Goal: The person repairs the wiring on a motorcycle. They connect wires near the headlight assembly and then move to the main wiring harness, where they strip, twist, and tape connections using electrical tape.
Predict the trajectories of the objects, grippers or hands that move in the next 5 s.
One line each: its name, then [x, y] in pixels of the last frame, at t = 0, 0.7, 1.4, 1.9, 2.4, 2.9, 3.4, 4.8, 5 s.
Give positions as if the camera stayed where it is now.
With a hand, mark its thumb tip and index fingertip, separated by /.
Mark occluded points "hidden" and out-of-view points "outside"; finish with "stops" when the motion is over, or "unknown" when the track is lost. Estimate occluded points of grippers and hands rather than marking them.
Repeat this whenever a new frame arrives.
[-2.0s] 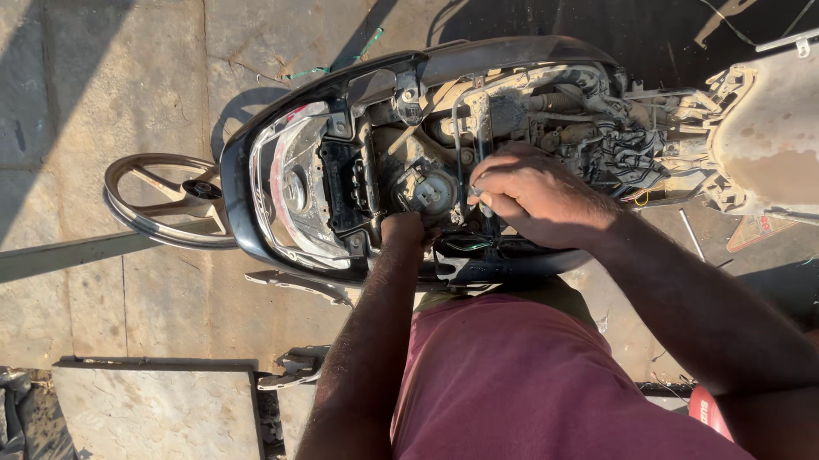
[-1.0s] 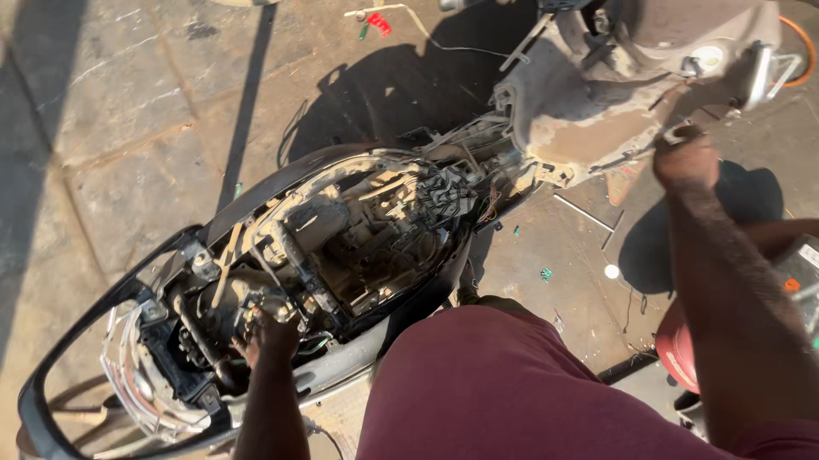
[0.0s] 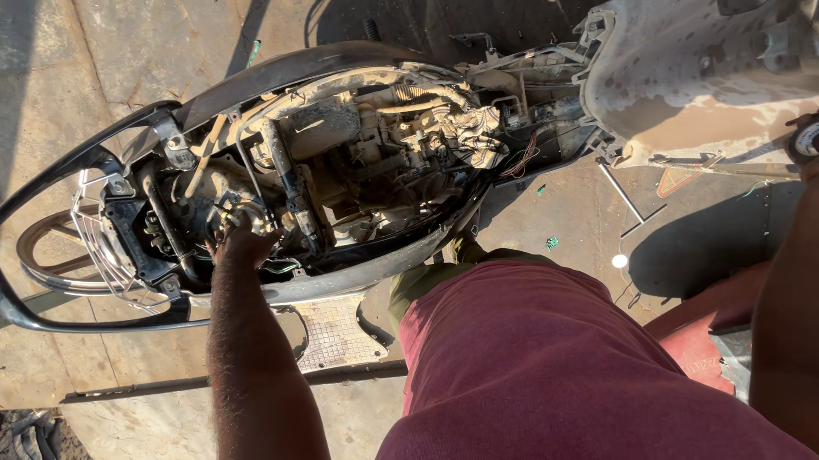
roll of black electrical tape: hidden [617, 376] [618, 289] [618, 234] [549, 251] [535, 178] stops
left hand: [288, 228]/[238, 203] [283, 219]/[235, 198] [493, 295]/[478, 287] [569, 231]/[554, 233] [513, 147]/[508, 144] [501, 153]/[497, 155] [493, 138]/[487, 142] [488, 137]/[490, 139] [492, 138]/[493, 138]

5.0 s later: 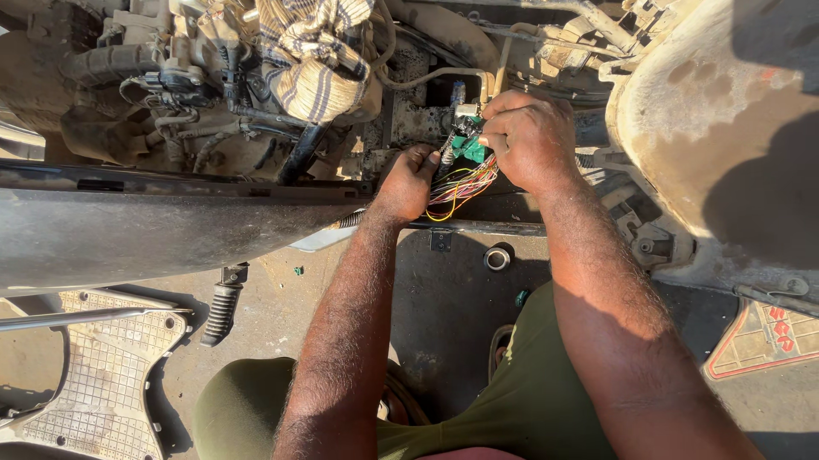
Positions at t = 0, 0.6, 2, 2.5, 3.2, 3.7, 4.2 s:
crumpled green tape scrap: [468, 148] [462, 151] [500, 146] [478, 156] [677, 70] [427, 267] hidden
crumpled black tape scrap: [467, 126] [467, 126] [494, 134] [491, 137] [492, 147] [467, 147] [459, 159]
left hand: [436, 154]/[443, 161] [432, 154]/[440, 159] [457, 155]/[463, 163] [452, 155]/[458, 157] [463, 178]/[462, 167] [459, 178]/[453, 168] [447, 187]/[444, 161]
right hand: [490, 131]/[490, 132] [472, 118]/[468, 111] [517, 128]/[522, 113] [477, 160]/[489, 161] [601, 80]/[598, 68] [443, 288]/[446, 270] [409, 302]/[415, 293]

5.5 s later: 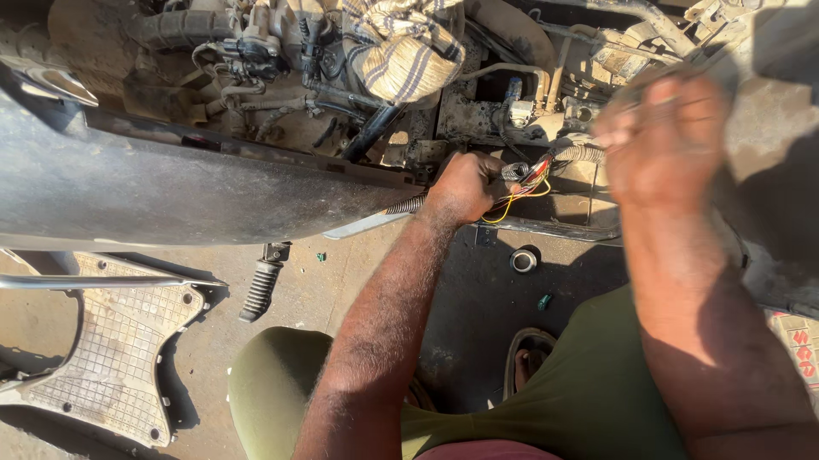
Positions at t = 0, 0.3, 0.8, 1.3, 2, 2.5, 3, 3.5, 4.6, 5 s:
multicoloured wiring harness: [522, 183] [516, 182] [504, 178] [494, 178] [488, 182] [490, 181] [490, 178] [491, 173] [505, 174] [493, 181]
crumpled black tape scrap: [552, 173] [573, 178] [372, 339] stops
left hand: [515, 193]/[502, 175] [517, 191]/[498, 165] [494, 153]/[494, 146] [472, 145]/[468, 141] [472, 145]/[469, 144] [477, 148]/[475, 141] [487, 153]/[485, 148] [487, 157]/[481, 154] [496, 158]/[479, 165] [507, 370]/[500, 353]
right hand: [664, 60]/[649, 63] [571, 199]/[572, 191] [486, 292]/[496, 281] [548, 138]/[556, 143] [527, 203]/[520, 190] [534, 209]/[508, 150] [507, 188]/[512, 167] [503, 169]/[508, 154] [595, 83]/[582, 100] [568, 119]/[576, 115]

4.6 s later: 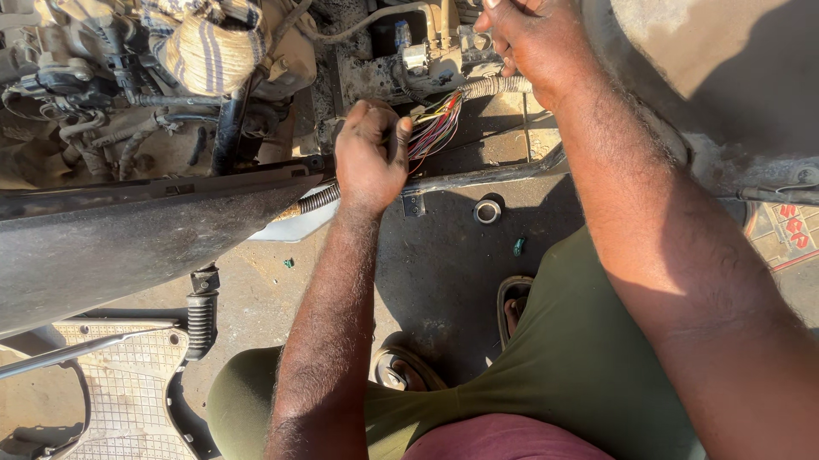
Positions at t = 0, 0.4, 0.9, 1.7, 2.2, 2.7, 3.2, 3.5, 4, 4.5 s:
roll of black electrical tape: [486, 211] [486, 211] [486, 211] [486, 211] [486, 211] [486, 211] [454, 257] [423, 214] [407, 226] [409, 233]
multicoloured wiring harness: [433, 129] [422, 141] [434, 142] [423, 139] [412, 141] stops
left hand: [409, 116]/[396, 128] [478, 332]/[468, 317] [475, 358]/[456, 327] [473, 355]/[456, 329] [474, 352]/[453, 327] [472, 274]/[461, 265] [418, 206]/[421, 222] [421, 236]/[393, 201] [416, 236]/[391, 206] [417, 243]/[402, 211]
right hand: [488, 1]/[483, 25] [477, 50]/[486, 43] [477, 165]/[460, 139] [481, 159]/[450, 124] [486, 295]/[477, 288] [497, 248]/[497, 239] [467, 257]/[467, 241] [451, 223]/[430, 189] [421, 208]/[416, 200] [423, 209]/[421, 199]

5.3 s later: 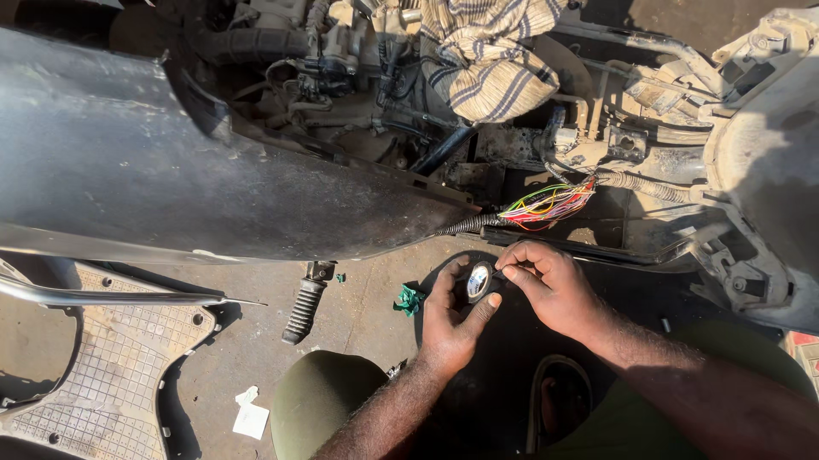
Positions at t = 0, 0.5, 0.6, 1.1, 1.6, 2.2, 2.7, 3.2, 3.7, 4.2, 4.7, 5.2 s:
roll of black electrical tape: [479, 281] [469, 300] [477, 301] [461, 300] [442, 339] [480, 327] [490, 324] [497, 377] [408, 364] [458, 328] [484, 310] [484, 310]
strip of black electrical tape: hidden hidden [501, 292] [506, 288] [497, 307] [509, 321] [549, 318] [603, 313] [681, 307] [651, 191] [604, 209] [579, 222]
left hand: [499, 300]/[479, 270] [484, 298]/[479, 309] [490, 310]/[479, 322] [478, 307]/[476, 313] [476, 332]/[427, 331] [510, 348]/[474, 306] [526, 367]/[482, 305] [524, 417]/[494, 401] [393, 370]/[410, 389] [456, 317]/[453, 314] [525, 375]/[509, 365] [546, 213]/[549, 198]
right hand: [509, 274]/[505, 268] [507, 292]/[516, 289] [511, 282]/[520, 280] [535, 276]/[545, 277] [531, 285]/[526, 285] [523, 333]/[495, 297] [524, 332]/[511, 327] [529, 415]/[559, 398] [738, 326]/[711, 355] [648, 192]/[638, 177] [598, 202]/[590, 174] [567, 215]/[563, 183]

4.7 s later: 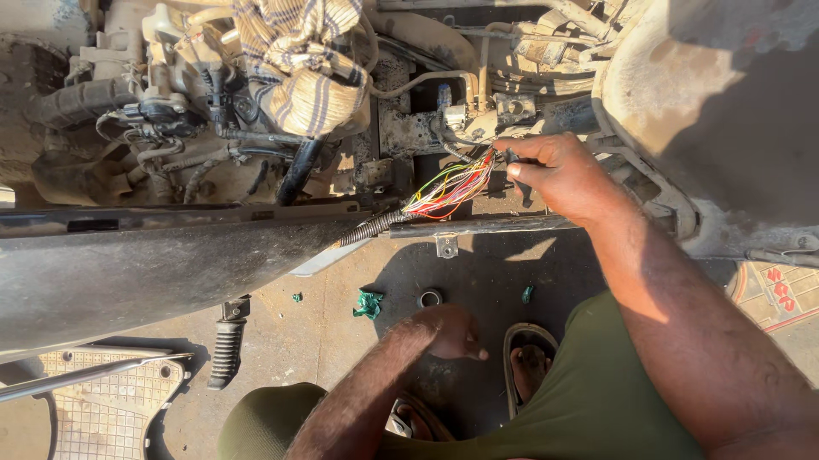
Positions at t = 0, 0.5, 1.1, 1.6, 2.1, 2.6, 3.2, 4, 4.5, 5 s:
multicoloured wiring harness: [449, 188] [460, 180] [460, 176] [455, 177] [466, 182] [461, 179] [462, 183] [461, 183] [466, 179] [469, 182]
strip of black electrical tape: [517, 176] [499, 194] [489, 193] [477, 201] [475, 194] [464, 194] [464, 193] [469, 194] [471, 191] [469, 180]
left hand: [486, 353]/[473, 346] [454, 196]/[453, 180] [455, 190]/[458, 184] [463, 187]/[462, 189] [461, 182]/[458, 190] [459, 202]/[451, 195] [453, 193]/[454, 182] [453, 199]/[458, 187] [454, 186]/[451, 185] [450, 185]/[451, 176]
right hand: [510, 171]/[496, 145] [485, 189]/[475, 158] [485, 182]/[471, 142] [470, 187]/[473, 136] [475, 189]/[474, 171] [471, 198]/[467, 180] [471, 200]/[467, 180] [468, 198]/[467, 167] [471, 199]/[473, 164] [490, 180]/[486, 155]

